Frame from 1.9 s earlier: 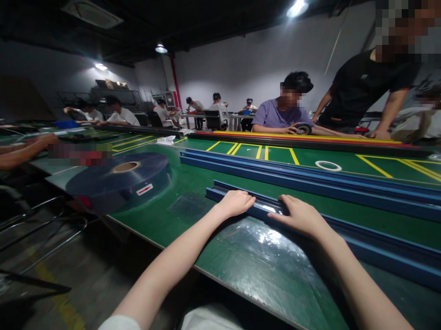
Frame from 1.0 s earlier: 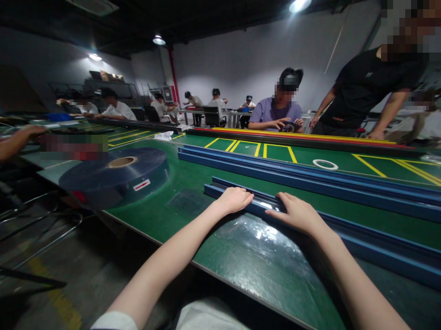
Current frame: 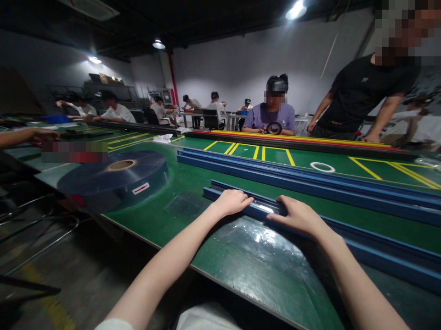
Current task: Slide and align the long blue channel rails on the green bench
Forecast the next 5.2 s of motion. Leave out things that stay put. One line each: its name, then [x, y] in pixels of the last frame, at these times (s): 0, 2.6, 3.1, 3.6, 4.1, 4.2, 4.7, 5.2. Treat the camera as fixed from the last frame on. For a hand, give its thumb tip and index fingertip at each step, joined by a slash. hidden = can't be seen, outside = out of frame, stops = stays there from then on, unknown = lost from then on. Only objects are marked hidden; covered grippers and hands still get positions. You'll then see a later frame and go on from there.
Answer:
long blue channel rail: [334, 237] [320, 232] [319, 231] [321, 229] [321, 230] [322, 229] [320, 229] [318, 228]
left hand: [253, 199]/[244, 204] [239, 189]/[230, 196] [240, 189]/[230, 197] [239, 189]/[231, 197] [237, 189]/[230, 197] [236, 189]/[230, 197] [234, 190]/[231, 196] [228, 188]/[226, 194]

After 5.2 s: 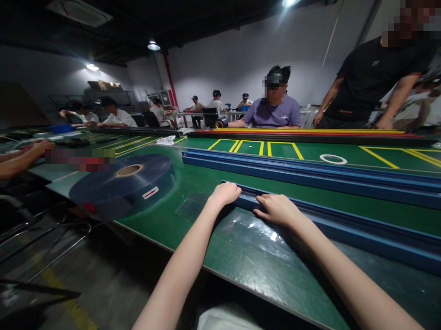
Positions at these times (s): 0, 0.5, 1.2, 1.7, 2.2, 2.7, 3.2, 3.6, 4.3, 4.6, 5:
long blue channel rail: [338, 225] [338, 226] [340, 226] [343, 226] [358, 232] [358, 228] [323, 212] [316, 203] [312, 200] [310, 198] [311, 194]
left hand: [237, 188]/[235, 194] [227, 184]/[225, 188] [215, 180]/[213, 184] [271, 196]/[269, 192] [308, 228]/[297, 198] [284, 215]/[278, 192] [246, 197]/[246, 180] [261, 198]/[258, 179] [246, 185]/[246, 174] [243, 183]/[244, 170] [243, 180]/[245, 167]
right hand: [255, 210]/[259, 206] [255, 210]/[259, 205] [255, 209]/[259, 206] [285, 213]/[283, 203] [335, 234]/[324, 208] [311, 222]/[306, 199] [315, 217]/[310, 196] [300, 205]/[299, 187] [297, 199]/[299, 182] [302, 197]/[307, 179] [298, 193]/[306, 176]

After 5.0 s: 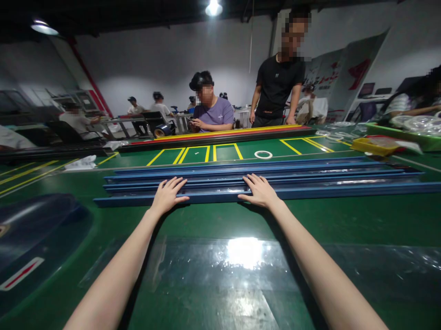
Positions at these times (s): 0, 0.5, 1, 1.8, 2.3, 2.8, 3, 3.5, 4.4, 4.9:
long blue channel rail: [249, 192] [248, 189] [247, 185] [249, 181] [249, 178] stops
long blue channel rail: [241, 168] [241, 168] [241, 168] [241, 168] [241, 168] [238, 166] [237, 167] [237, 166] [235, 153] [246, 180]
left hand: [188, 196]/[187, 181] [189, 193]/[188, 179] [190, 192]/[188, 179] [188, 190]/[187, 177] [191, 179]/[190, 174] [215, 168]/[213, 162] [217, 168]/[216, 164] [220, 167]/[216, 162] [218, 162]/[215, 148] [240, 182]/[234, 163]
right hand: [238, 196]/[243, 177] [237, 193]/[243, 173] [236, 191]/[243, 175] [233, 188]/[240, 175] [237, 182]/[238, 174] [249, 166]/[248, 161] [245, 167]/[247, 163] [240, 166]/[244, 162] [245, 158]/[250, 146] [274, 179]/[279, 162]

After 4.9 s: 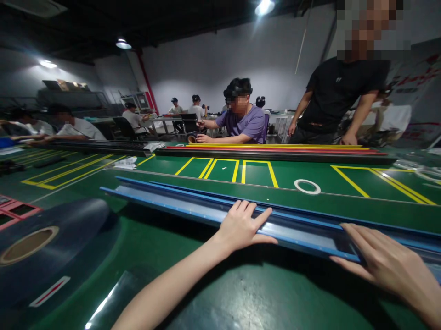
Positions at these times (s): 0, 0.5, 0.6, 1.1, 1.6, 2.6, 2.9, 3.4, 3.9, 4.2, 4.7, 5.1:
long blue channel rail: [284, 233] [298, 263] [300, 265] [308, 269] [300, 255] [250, 240] [245, 240] [210, 232] [187, 223] [183, 223] [169, 221] [167, 222]
left hand: [277, 245]/[270, 208] [304, 288]/[288, 238] [308, 291]/[292, 240] [295, 285]/[283, 242] [275, 261]/[270, 230] [200, 229]/[203, 212] [197, 224]/[202, 211] [251, 242]/[250, 233] [222, 226]/[225, 222] [218, 224]/[220, 221] [278, 251]/[275, 239] [277, 254]/[272, 237]
right hand: [332, 252]/[342, 225] [364, 293]/[360, 267] [370, 297]/[364, 271] [356, 294]/[353, 268] [324, 273]/[328, 253] [307, 269]/[309, 241] [314, 272]/[317, 246] [259, 265]/[269, 240] [337, 270]/[337, 255] [329, 262]/[333, 262] [296, 252]/[299, 252] [292, 260]/[297, 249]

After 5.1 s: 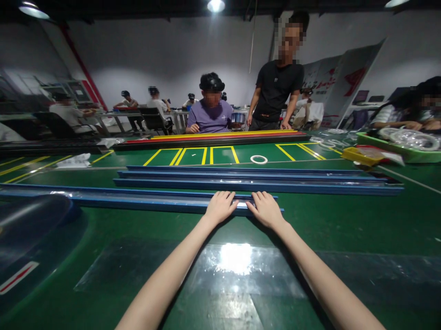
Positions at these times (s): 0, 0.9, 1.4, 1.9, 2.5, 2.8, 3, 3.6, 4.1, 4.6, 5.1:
long blue channel rail: [143, 199] [157, 204] [158, 208] [157, 207] [156, 208] [156, 208] [156, 208] [155, 210] [155, 210] [154, 208] [150, 214]
clear plastic film strip: [267, 270] [267, 270] [267, 270] [267, 270] [267, 270] [267, 270] [267, 270] [267, 270] [267, 270] [287, 263] [280, 254]
left hand: [238, 201]/[235, 193] [241, 210]/[235, 192] [241, 211]/[234, 193] [241, 210]/[234, 194] [242, 211]/[234, 193] [242, 211]/[234, 193] [242, 211]/[233, 193] [241, 214]/[234, 197] [241, 214]/[235, 196] [242, 214]/[236, 196] [250, 212]/[247, 208]
right hand: [247, 202]/[252, 197] [260, 208]/[258, 195] [259, 208]/[257, 197] [259, 209]/[258, 196] [261, 210]/[259, 196] [261, 209]/[259, 196] [261, 209]/[259, 197] [261, 214]/[259, 201] [270, 267]/[264, 246] [267, 254]/[266, 246] [266, 237]/[263, 241]

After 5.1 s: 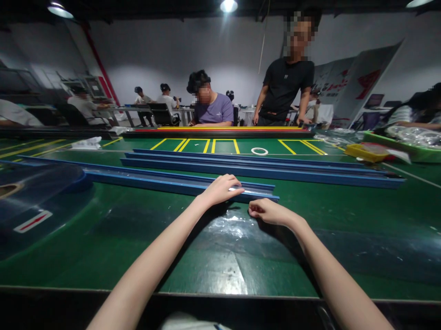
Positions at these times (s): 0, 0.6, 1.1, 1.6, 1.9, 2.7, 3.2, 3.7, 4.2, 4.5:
long blue channel rail: [150, 181] [140, 179] stops
clear plastic film strip: [269, 230] [264, 221] [261, 191] [252, 187] [236, 180] [217, 184] [209, 183] [207, 180] [201, 181] [197, 182]
left hand: [243, 190]/[241, 188] [244, 195]/[235, 199] [220, 181]/[215, 182] [209, 171]/[198, 173] [198, 159]/[190, 160] [202, 165]/[198, 164] [241, 196]/[241, 190] [235, 196]/[236, 190] [232, 192]/[227, 188] [230, 191]/[222, 186]
right hand: [257, 215]/[254, 218] [251, 207]/[249, 210] [259, 179]/[255, 180] [270, 179]/[267, 177] [257, 187]/[257, 174] [255, 190]/[253, 181] [254, 191]/[252, 189] [248, 194]/[245, 191] [251, 192]/[249, 188] [257, 188]/[260, 192]

